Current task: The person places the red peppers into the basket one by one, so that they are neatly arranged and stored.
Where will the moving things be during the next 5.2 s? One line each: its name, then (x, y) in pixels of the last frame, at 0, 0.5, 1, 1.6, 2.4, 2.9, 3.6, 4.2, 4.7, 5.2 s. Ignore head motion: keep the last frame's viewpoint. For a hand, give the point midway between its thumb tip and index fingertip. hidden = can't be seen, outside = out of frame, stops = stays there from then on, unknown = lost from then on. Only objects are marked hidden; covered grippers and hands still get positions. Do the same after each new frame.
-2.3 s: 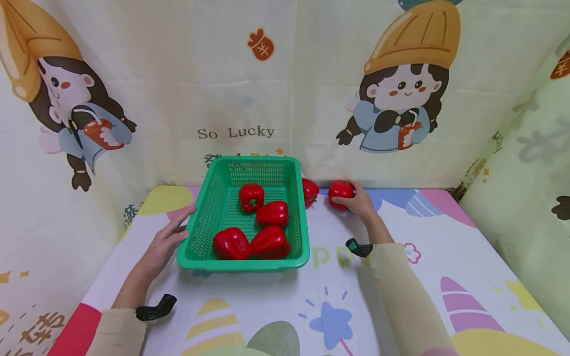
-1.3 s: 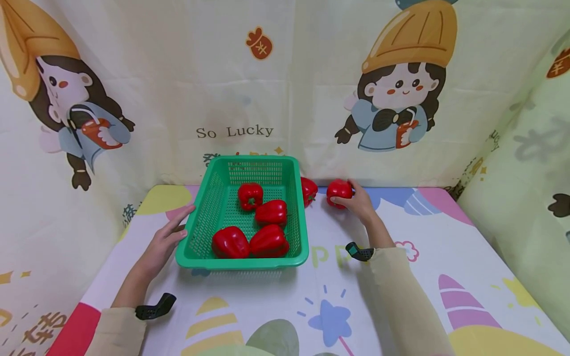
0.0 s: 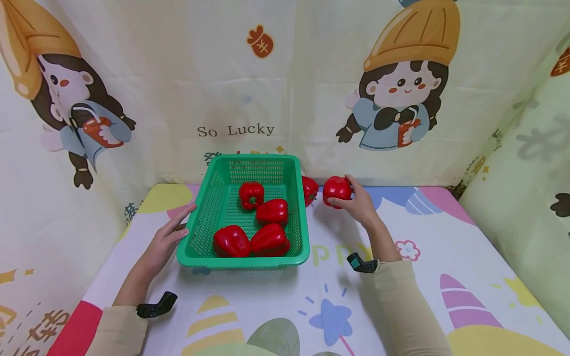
red bell pepper: (337, 192) (334, 190) (332, 187) (327, 184) (321, 182) (316, 180) (310, 179) (303, 179) (297, 179) (293, 181)
right hand: (339, 187) (335, 186) (333, 183) (328, 180) (321, 178) (317, 175) (309, 174) (302, 173) (295, 173) (290, 175)

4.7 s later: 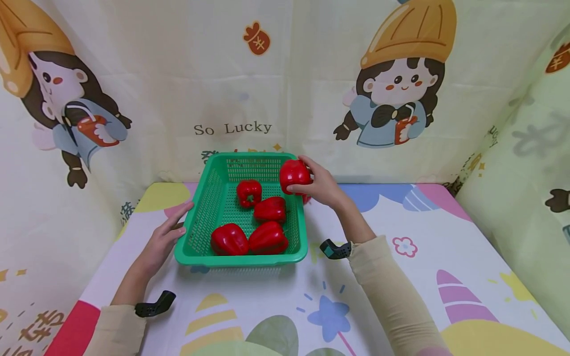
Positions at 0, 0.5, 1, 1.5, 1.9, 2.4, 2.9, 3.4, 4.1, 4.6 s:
red bell pepper: (295, 177) (291, 179) (288, 179) (286, 180) (274, 186) stops
right hand: (293, 171) (288, 173) (285, 172) (283, 173) (287, 171) (293, 172) (302, 174) (306, 175) (309, 178) (310, 179)

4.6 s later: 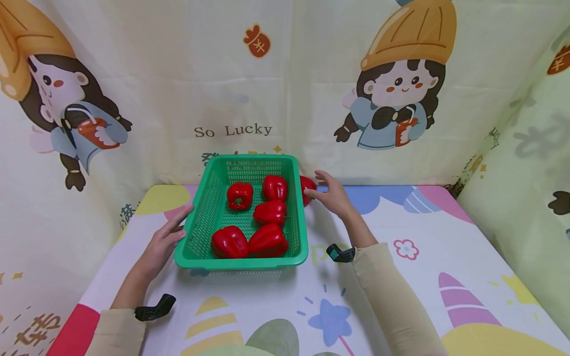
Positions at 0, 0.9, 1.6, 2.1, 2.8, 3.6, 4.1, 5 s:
red bell pepper: (307, 190) (307, 190) (307, 189) (307, 189) (308, 189) (311, 190) (313, 187) (318, 181)
right hand: (310, 181) (308, 184) (306, 185) (306, 185) (308, 185) (314, 186) (319, 184) (325, 178)

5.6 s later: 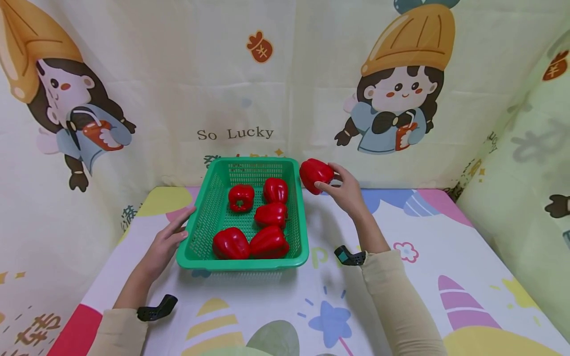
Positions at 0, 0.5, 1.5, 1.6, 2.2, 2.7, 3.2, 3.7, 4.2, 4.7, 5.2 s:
red bell pepper: (315, 176) (308, 176) (295, 175) (293, 175) (286, 176) (279, 179) (272, 184) (266, 188) (258, 194) (254, 198) (239, 217)
right hand: (323, 174) (314, 174) (299, 172) (298, 171) (290, 173) (283, 175) (276, 180) (269, 184) (262, 189) (258, 194) (256, 194)

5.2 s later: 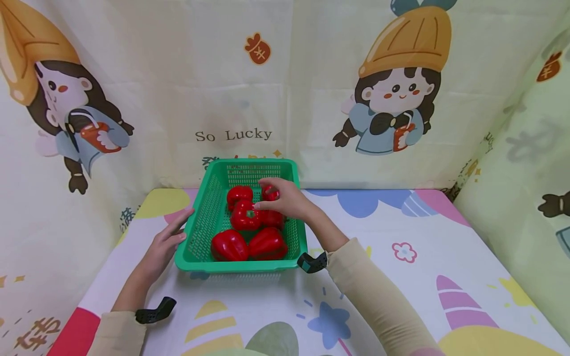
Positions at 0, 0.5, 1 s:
right hand: (255, 195) (262, 193) (275, 191)

